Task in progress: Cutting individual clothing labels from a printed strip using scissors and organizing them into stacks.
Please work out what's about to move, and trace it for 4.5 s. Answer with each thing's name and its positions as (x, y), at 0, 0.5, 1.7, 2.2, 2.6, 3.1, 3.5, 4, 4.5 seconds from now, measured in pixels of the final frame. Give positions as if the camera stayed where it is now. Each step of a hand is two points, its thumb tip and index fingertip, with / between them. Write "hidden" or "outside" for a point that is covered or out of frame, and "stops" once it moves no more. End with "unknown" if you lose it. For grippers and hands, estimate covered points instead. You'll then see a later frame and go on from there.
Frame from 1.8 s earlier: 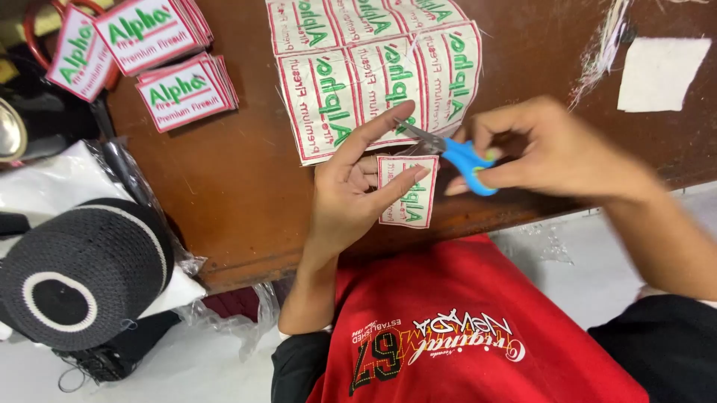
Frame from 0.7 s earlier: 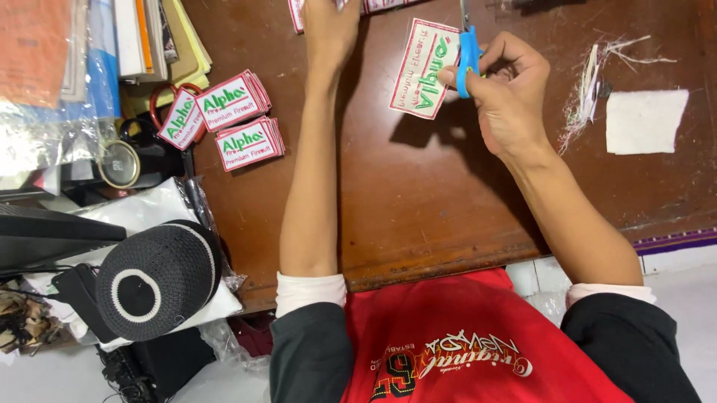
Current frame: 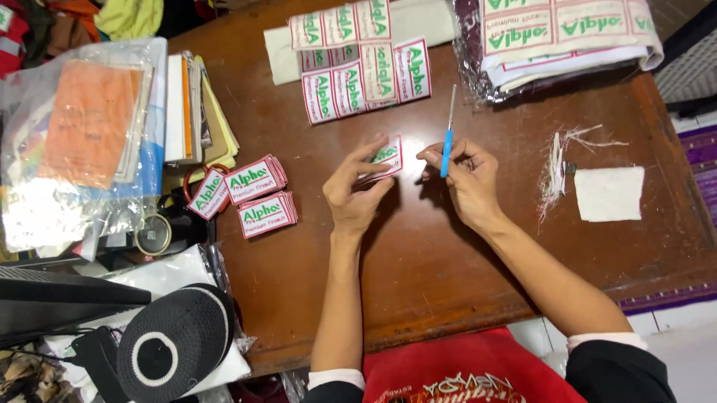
blue-handled scissors: (448, 139) (442, 148) (476, 138) (460, 161) (459, 166) (402, 160) (357, 171) stops
single cut Alpha label: (379, 160) (386, 174) (409, 144) (397, 117) (408, 124) (336, 130) (283, 161) (285, 145) (286, 149)
left hand: (400, 172)/(390, 167) (408, 182)/(405, 182) (441, 148)/(429, 151) (440, 122)/(413, 106) (445, 130)/(418, 115) (387, 121)/(357, 108) (332, 154)/(290, 134) (337, 135)/(309, 118) (345, 139)/(314, 119)
right hand: (428, 154)/(449, 166) (425, 163)/(445, 169) (448, 151)/(469, 163) (440, 190)/(456, 188) (441, 197)/(450, 185) (393, 199)/(405, 179) (354, 218)/(356, 187) (346, 217)/(356, 197) (346, 216)/(361, 201)

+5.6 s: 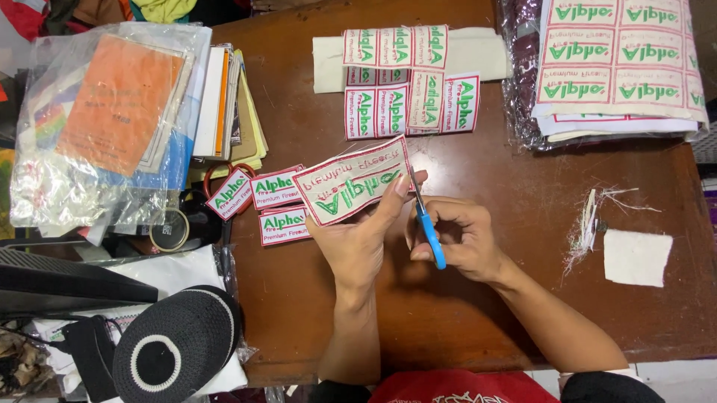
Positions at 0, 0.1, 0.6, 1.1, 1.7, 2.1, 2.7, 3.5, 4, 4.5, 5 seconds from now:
single cut Alpha label: (354, 181) (366, 182) (372, 186) (370, 192) (368, 193) (368, 194) (368, 195) (368, 196) (367, 203) stops
left hand: (410, 177)/(379, 152) (422, 185)/(395, 160) (412, 189)/(393, 176) (412, 195)/(395, 185) (410, 196)/(395, 189) (412, 197)/(396, 188) (413, 198)/(396, 188) (414, 200)/(394, 188) (402, 209)/(369, 190) (408, 210)/(374, 191) (408, 204)/(382, 189)
right hand: (400, 256)/(422, 245) (406, 254)/(425, 249) (409, 244)/(425, 245) (405, 248)/(423, 246) (403, 254)/(422, 248) stops

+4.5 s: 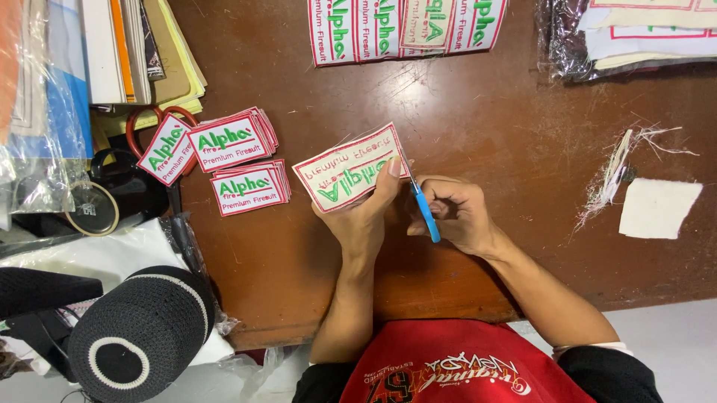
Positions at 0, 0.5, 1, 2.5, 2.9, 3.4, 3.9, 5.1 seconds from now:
single cut Alpha label: (351, 168) (351, 168) (354, 169) (355, 176) (356, 175) (356, 176) (354, 179) (361, 180)
left hand: (402, 171)/(357, 147) (403, 166)/(368, 148) (403, 172)/(363, 145) (407, 167)/(379, 158) (407, 163)/(374, 152) (412, 165)/(373, 150) (400, 161)/(371, 158) (410, 161)/(380, 158)

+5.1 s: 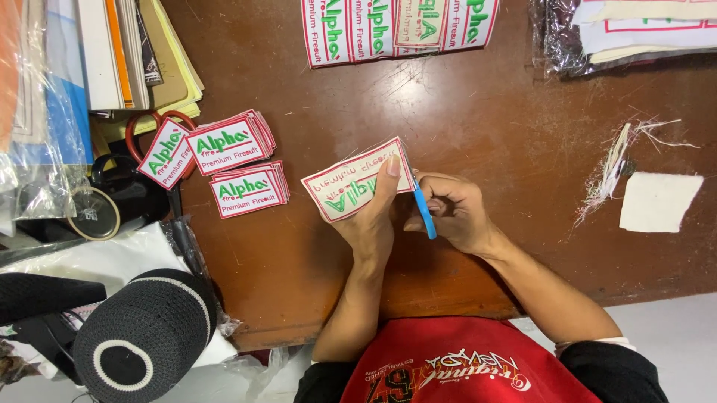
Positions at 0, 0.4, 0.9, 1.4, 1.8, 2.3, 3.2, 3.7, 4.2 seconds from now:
blue-handled scissors: (418, 193) (419, 191) (438, 172) (410, 195) (401, 200) (398, 202) (395, 201) (400, 195) (398, 202)
single cut Alpha label: (357, 180) (359, 180) (355, 178) (337, 175) (326, 177) stops
left hand: (405, 160)/(375, 158) (403, 163)/(371, 157) (401, 161)/(368, 154) (383, 157)/(349, 157) (368, 154)/(330, 155) (369, 153)/(336, 155) (366, 153)/(341, 160) stops
right hand: (393, 223)/(425, 217) (399, 223)/(429, 218) (412, 194)/(429, 201) (399, 229)/(418, 221) (387, 234)/(409, 228) (383, 235)/(409, 228) (380, 237)/(408, 230) (384, 225)/(408, 225) (387, 236)/(406, 228)

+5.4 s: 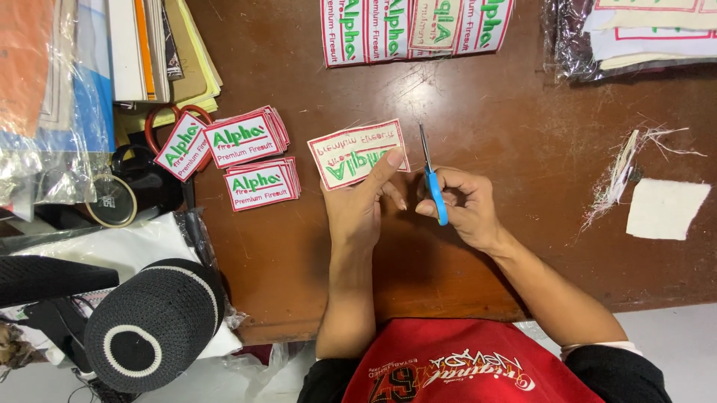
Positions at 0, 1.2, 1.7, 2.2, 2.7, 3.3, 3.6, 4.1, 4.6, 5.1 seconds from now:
blue-handled scissors: (431, 178) (415, 186) stops
single cut Alpha label: (358, 153) (347, 154) (346, 156) (345, 156) (345, 156) (344, 155) (345, 155) stops
left hand: (400, 158)/(374, 139) (393, 155)/(352, 137) (390, 157)/(343, 138) stops
right hand: (411, 201)/(431, 207) (403, 220)/(426, 218) (402, 220)/(426, 218) (401, 221)/(427, 218) (400, 218)/(428, 218) (398, 217)/(427, 219) (401, 222)/(426, 218) (400, 216)/(431, 217) stops

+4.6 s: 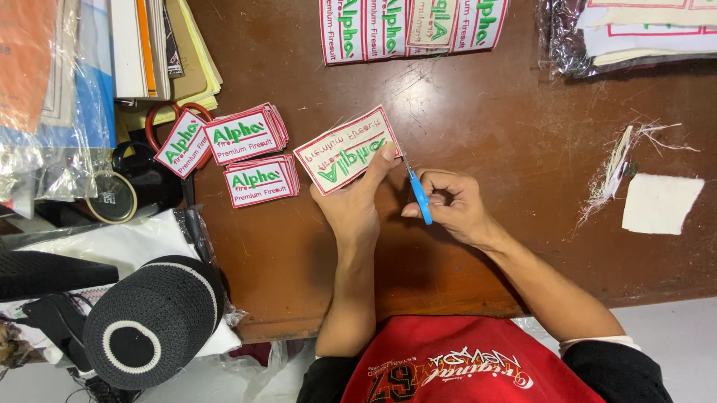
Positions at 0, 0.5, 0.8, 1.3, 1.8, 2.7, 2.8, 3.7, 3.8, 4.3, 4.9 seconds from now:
blue-handled scissors: (414, 180) (416, 180) (416, 179) (414, 182) (415, 181) (418, 179) (418, 179) (422, 178) (422, 178) (425, 178) (428, 175)
single cut Alpha label: (347, 150) (349, 150) (350, 151) (351, 152) (351, 152) (357, 153) (357, 153) (362, 154) (362, 154) (366, 154) (369, 155)
left hand: (387, 153)/(337, 131) (390, 155)/(339, 132) (392, 153)/(345, 134) (389, 142)/(362, 136) (393, 140)/(366, 136) (400, 140)/(374, 136) (400, 140)/(374, 136) (406, 147)/(380, 137) (407, 148)/(379, 137) (413, 152)/(386, 140) (415, 157)/(380, 136)

